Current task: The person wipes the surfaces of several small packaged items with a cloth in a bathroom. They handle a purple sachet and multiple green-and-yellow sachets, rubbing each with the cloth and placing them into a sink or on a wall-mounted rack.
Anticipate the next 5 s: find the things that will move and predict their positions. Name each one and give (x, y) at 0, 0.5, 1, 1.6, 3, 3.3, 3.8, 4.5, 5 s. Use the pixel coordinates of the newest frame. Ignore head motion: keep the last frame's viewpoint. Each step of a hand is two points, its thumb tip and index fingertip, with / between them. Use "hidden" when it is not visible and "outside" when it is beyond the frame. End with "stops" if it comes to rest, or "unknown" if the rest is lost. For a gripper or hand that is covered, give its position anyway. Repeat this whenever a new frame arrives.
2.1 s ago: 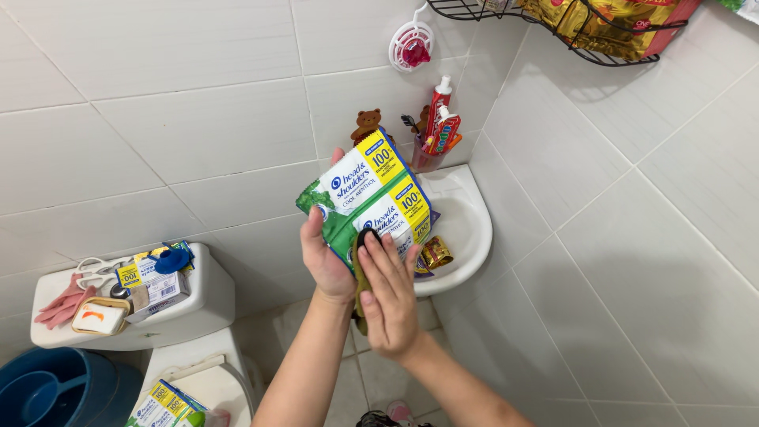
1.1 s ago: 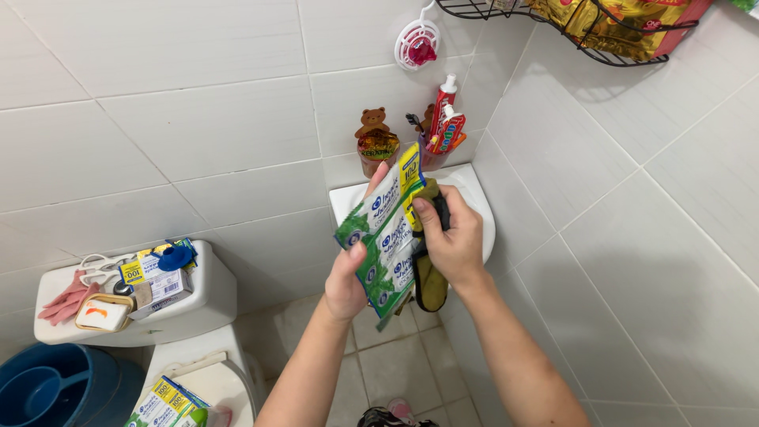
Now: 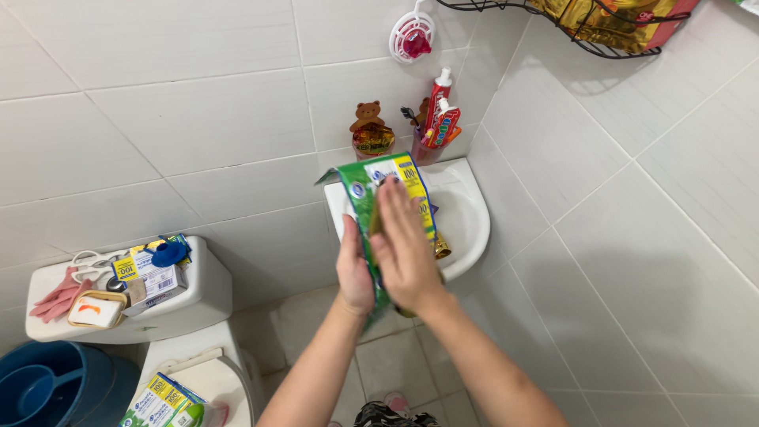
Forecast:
green Head & Shoulders sachet strip: (372, 213) (374, 203) (371, 237) (369, 193) (382, 216) (380, 205) (388, 224) (381, 188) (414, 196)
olive cloth with black trim: (382, 243) (355, 281) (400, 236) (381, 235) (411, 269) (412, 274) (427, 269) (379, 255) (379, 239)
left hand: (345, 219)/(386, 195) (324, 203)/(368, 188) (346, 214)/(388, 188) (340, 209)/(381, 182) (348, 204)/(393, 182) (327, 189)/(373, 164) (320, 234)/(391, 208) (326, 188)/(373, 161) (368, 214)/(388, 184)
right hand: (378, 234)/(386, 186) (354, 278)/(343, 230) (373, 199)/(377, 158) (368, 238)/(371, 191) (422, 209)/(430, 177) (421, 221)/(431, 192) (451, 205)/(455, 181) (377, 273)/(385, 223) (381, 235)/(377, 183)

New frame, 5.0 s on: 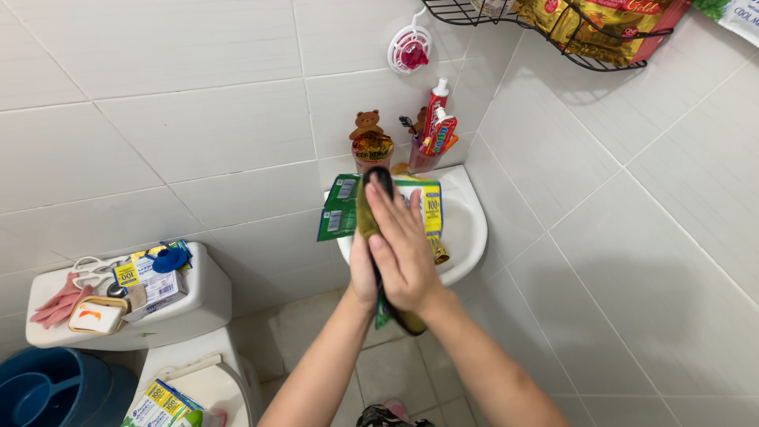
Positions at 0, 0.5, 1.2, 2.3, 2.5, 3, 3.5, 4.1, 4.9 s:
green Head & Shoulders sachet strip: (409, 202) (399, 195) (368, 182) (366, 186) (366, 192) (376, 216) (375, 215) (362, 209) (370, 225)
olive cloth with black trim: (375, 243) (372, 237) (376, 261) (379, 251) (388, 256) (414, 268) (412, 268) (389, 238) (403, 249)
left hand: (364, 220)/(384, 190) (336, 207)/(373, 180) (318, 199)/(368, 172) (336, 207)/(366, 184) (340, 215)/(369, 190) (356, 226)/(389, 201) (352, 218)/(376, 190) (369, 214)/(385, 187) (377, 223)/(394, 197)
right hand: (376, 239)/(372, 189) (371, 226)/(361, 183) (379, 249)/(374, 206) (383, 276)/(377, 232) (394, 258)/(391, 217) (418, 202)/(415, 179) (427, 198)/(415, 183) (389, 223)/(395, 178) (398, 202)/(397, 166)

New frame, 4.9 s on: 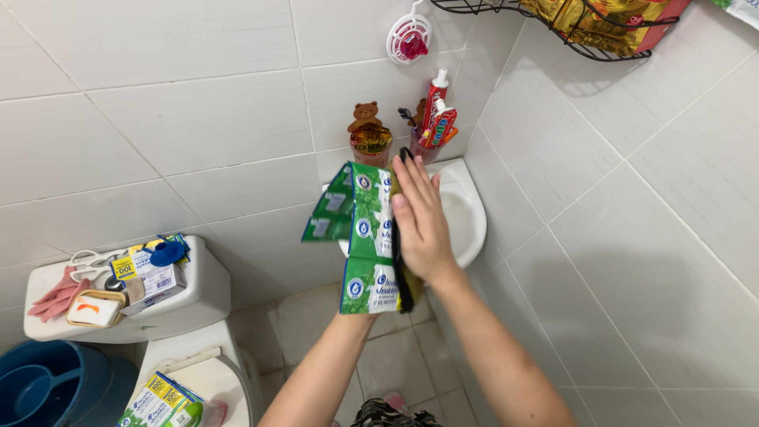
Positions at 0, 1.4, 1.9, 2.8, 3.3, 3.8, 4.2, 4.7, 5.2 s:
green Head & Shoulders sachet strip: (369, 219) (358, 217) (379, 215) (363, 249) (363, 239) (369, 203) (368, 203) (360, 264) (356, 211)
olive cloth with black trim: (402, 243) (369, 275) (431, 238) (426, 222) (396, 215) (348, 256) (348, 260) (370, 256) (341, 266)
left hand: (376, 217)/(393, 190) (334, 219)/(362, 218) (311, 202)/(345, 222) (355, 207)/(369, 164) (341, 190)/(354, 148) (297, 182)/(340, 141) (323, 199)/(355, 189) (346, 235)/(373, 209) (301, 210)/(340, 171)
right hand: (398, 195)/(397, 159) (363, 268)/(331, 240) (418, 199)/(395, 176) (400, 180)/(389, 162) (398, 166)/(404, 136) (344, 279)/(337, 227) (353, 277)/(340, 230) (354, 220)/(345, 173) (348, 296)/(331, 248)

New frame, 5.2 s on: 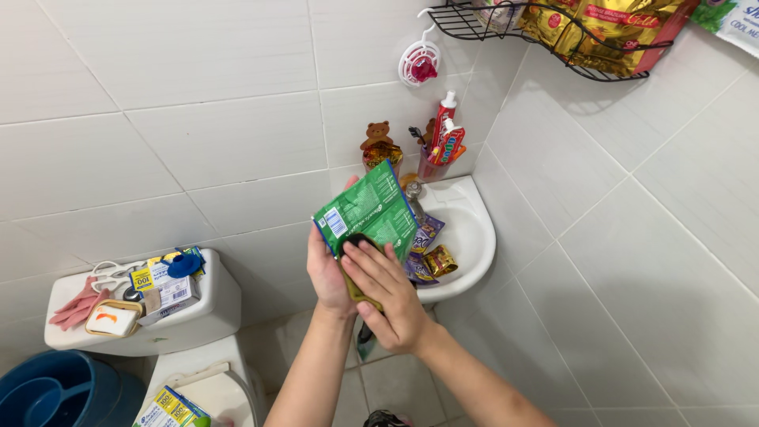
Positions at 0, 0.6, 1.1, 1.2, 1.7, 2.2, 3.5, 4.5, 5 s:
green Head & Shoulders sachet strip: (370, 223) (367, 266) (353, 250) (354, 226) (362, 235) (383, 273) (379, 245) (371, 209) (400, 206)
olive cloth with black trim: (356, 275) (387, 258) (370, 255) (363, 249) (377, 246) (406, 260) (406, 249) (357, 267) (396, 260)
left hand: (318, 220)/(355, 185) (347, 247)/(373, 216) (334, 228)/(368, 201) (328, 222)/(363, 196) (333, 219)/(374, 187) (347, 229)/(389, 190) (370, 253)/(406, 237) (331, 235)/(360, 212) (356, 242)/(384, 217)
right hand: (362, 304)/(346, 257) (381, 231)/(373, 185) (365, 235)/(364, 184) (363, 247)/(358, 198) (378, 246)/(375, 200) (390, 209)/(386, 182) (402, 191)/(400, 164) (360, 272)/(342, 233) (362, 229)/(345, 198)

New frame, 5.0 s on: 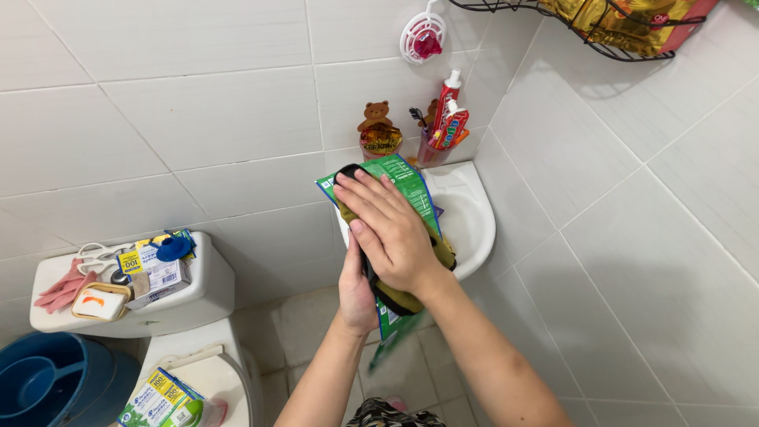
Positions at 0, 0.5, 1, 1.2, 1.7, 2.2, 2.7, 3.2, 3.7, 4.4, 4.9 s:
green Head & Shoulders sachet strip: (397, 196) (373, 201) (363, 200) (373, 217) (369, 208) (358, 194) (360, 222) (365, 220) (363, 223) (381, 247) (376, 243)
olive cloth with black trim: (391, 255) (364, 262) (379, 255) (400, 249) (396, 241) (360, 265) (395, 249) (401, 251) (408, 272) (411, 275) (423, 238)
left hand: (350, 234)/(380, 207) (316, 218)/(364, 195) (345, 227)/(377, 198) (351, 232)/(382, 204) (364, 217)/(394, 188) (332, 213)/(364, 195) (358, 232)/(395, 201) (351, 229)/(385, 203) (322, 219)/(354, 195) (319, 232)/(384, 212) (334, 232)/(367, 216)
right hand: (356, 222)/(338, 187) (365, 280)/(357, 235) (381, 254)/(379, 207) (400, 208)/(400, 162) (395, 216)/(403, 163) (365, 277)/(351, 229) (389, 205)/(390, 156) (398, 217)/(409, 173) (408, 226)/(417, 189) (432, 203)/(419, 199) (434, 192)/(459, 169)

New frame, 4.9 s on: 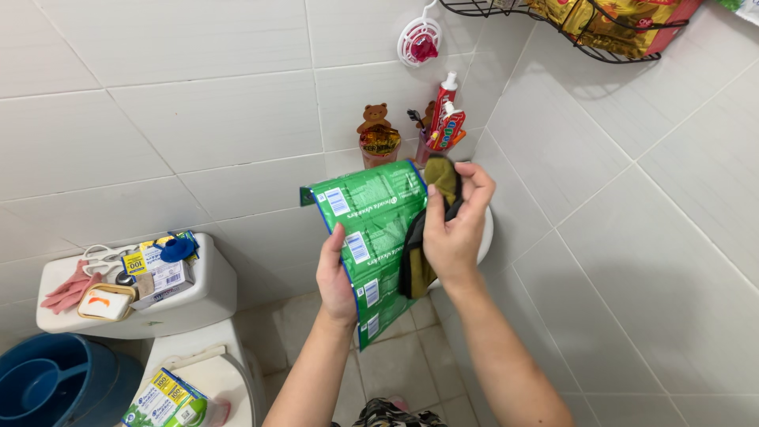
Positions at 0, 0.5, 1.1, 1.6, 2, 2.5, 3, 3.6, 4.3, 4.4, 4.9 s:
green Head & Shoulders sachet strip: (377, 237) (385, 262) (382, 255) (382, 199) (386, 192) (405, 247) (386, 178) (381, 187) (375, 222) (375, 216) (382, 191)
olive cloth with black trim: (422, 231) (402, 238) (393, 247) (363, 257) (370, 262) (399, 250) (373, 252) (380, 259) (395, 251) (395, 251) (375, 263)
left hand: (336, 227)/(369, 211) (357, 230)/(387, 213) (342, 213)/(384, 190) (322, 186)/(366, 175) (337, 186)/(378, 178) (375, 213)/(413, 196) (334, 199)/(381, 179) (355, 209)/(388, 191) (358, 220)/(393, 202) (356, 215)/(391, 198) (346, 196)/(383, 189)
right hand: (432, 187)/(456, 164) (372, 186)/(380, 158) (367, 213)/(363, 163) (359, 282)/(358, 229) (363, 274)/(366, 218) (374, 193)/(364, 147) (368, 246)/(372, 192) (381, 244)/(376, 201) (404, 197)/(401, 161) (400, 211)/(401, 170) (384, 267)/(376, 229)

